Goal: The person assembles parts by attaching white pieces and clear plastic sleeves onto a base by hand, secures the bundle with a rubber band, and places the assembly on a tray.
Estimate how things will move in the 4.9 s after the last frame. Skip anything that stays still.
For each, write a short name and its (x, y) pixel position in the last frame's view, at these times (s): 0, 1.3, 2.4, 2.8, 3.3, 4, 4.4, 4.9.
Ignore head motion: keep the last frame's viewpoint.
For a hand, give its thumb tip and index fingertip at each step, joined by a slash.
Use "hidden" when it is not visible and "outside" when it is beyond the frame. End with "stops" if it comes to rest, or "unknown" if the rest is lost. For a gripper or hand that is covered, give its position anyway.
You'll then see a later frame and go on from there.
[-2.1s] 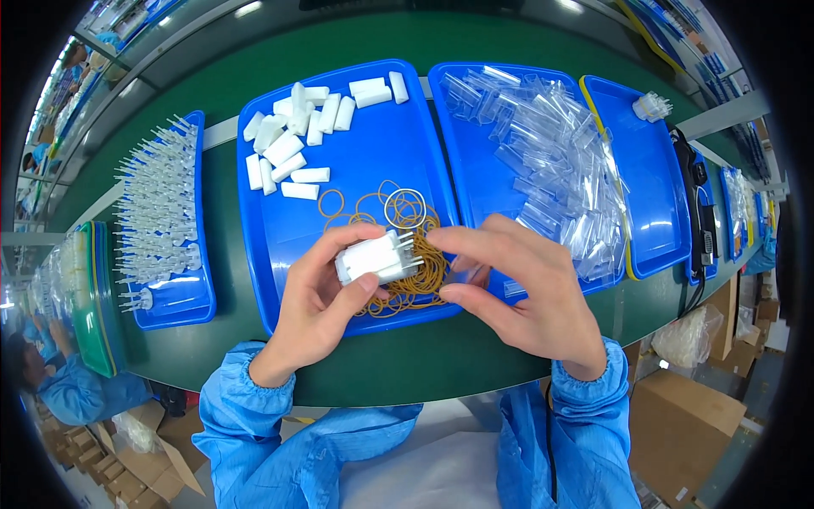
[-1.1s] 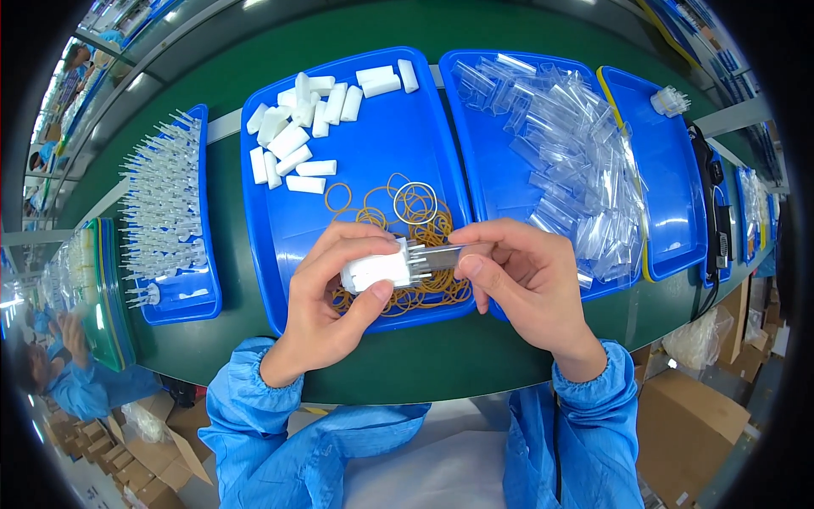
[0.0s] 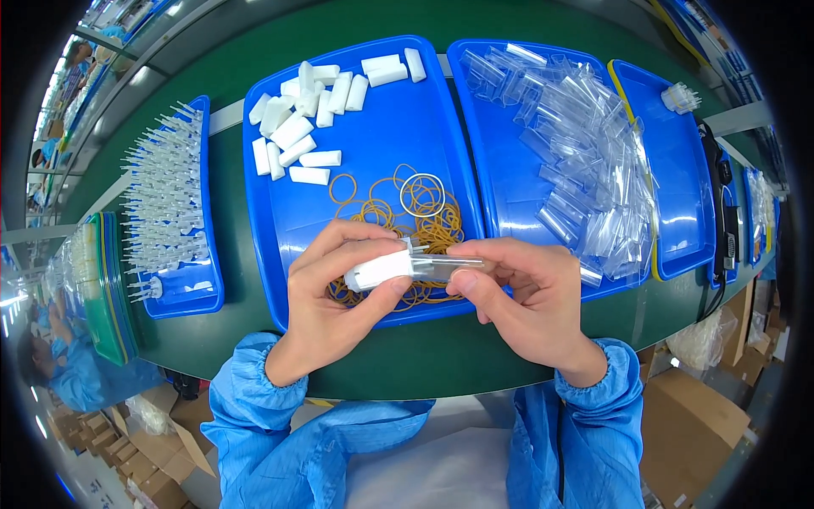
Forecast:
white plastic pronged assembly: (380, 267) (384, 268) (413, 268) (422, 268) (401, 261) (394, 265) (392, 260) (386, 263)
clear plastic sleeve: (445, 267) (441, 266) (416, 277) (425, 276) hidden hidden hidden hidden
clear plastic sleeve: hidden hidden hidden hidden (540, 276) (464, 249) (455, 259) (449, 261)
left hand: (399, 281)/(399, 247) (405, 291)/(405, 250) (373, 270)/(414, 230) (373, 261)/(418, 233) (372, 254)/(400, 224) (382, 272)/(410, 241) (399, 282)/(406, 235) (401, 280)/(404, 242)
right hand: (457, 279)/(452, 252) (449, 280)/(440, 252) (450, 303)/(447, 263) (462, 285)/(461, 242) (543, 289)/(539, 273) (476, 254)/(476, 230) (462, 266)/(461, 240) (451, 274)/(458, 248)

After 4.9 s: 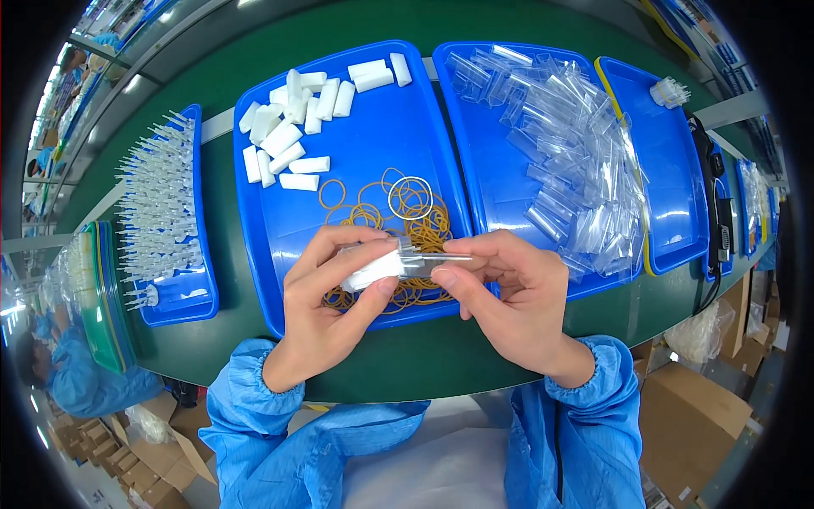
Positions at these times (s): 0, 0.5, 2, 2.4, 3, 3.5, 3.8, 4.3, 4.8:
white plastic pronged assembly: (375, 266) (376, 265) (394, 235) (399, 241) (313, 203) (325, 211) (324, 211) (335, 217) (351, 246)
clear plastic sleeve: (436, 262) (433, 261) (397, 241) hidden hidden hidden hidden hidden hidden
tan rubber band: hidden hidden hidden hidden hidden hidden (413, 264) (448, 225) (421, 238)
left hand: (390, 283)/(392, 245) (392, 289)/(397, 246) (346, 239)/(374, 211) (367, 260)/(378, 222) (295, 211)/(303, 184) (309, 215)/(318, 184) (311, 214)/(319, 184) (317, 219)/(327, 191) (332, 242)/(351, 214)
right hand: (439, 275)/(445, 249) (438, 271)/(441, 248) (412, 289)/(450, 213) (401, 280)/(443, 212) (430, 282)/(430, 270) (422, 277)/(428, 271) (438, 268)/(434, 264) (464, 228)/(458, 235) (442, 271)/(422, 246)

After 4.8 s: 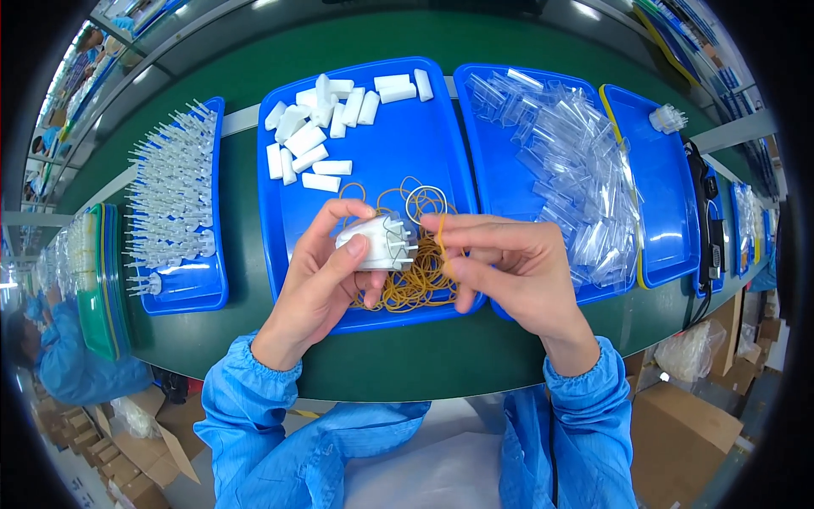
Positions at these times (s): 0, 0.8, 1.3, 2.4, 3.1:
white plastic pronged assembly: (374, 244) (370, 227) (405, 238) (437, 314) (424, 313)
tan rubber band: (441, 239) (372, 264) (409, 318) (411, 311) hidden
left hand: (358, 237)/(374, 215) (357, 234)/(369, 205) (394, 269)/(375, 213) (449, 353)/(462, 257) (452, 320)/(440, 286)
right hand: (458, 270)/(442, 247) (406, 337)/(393, 327) (391, 382)/(450, 320) (434, 350)/(429, 290) (403, 349)/(419, 293)

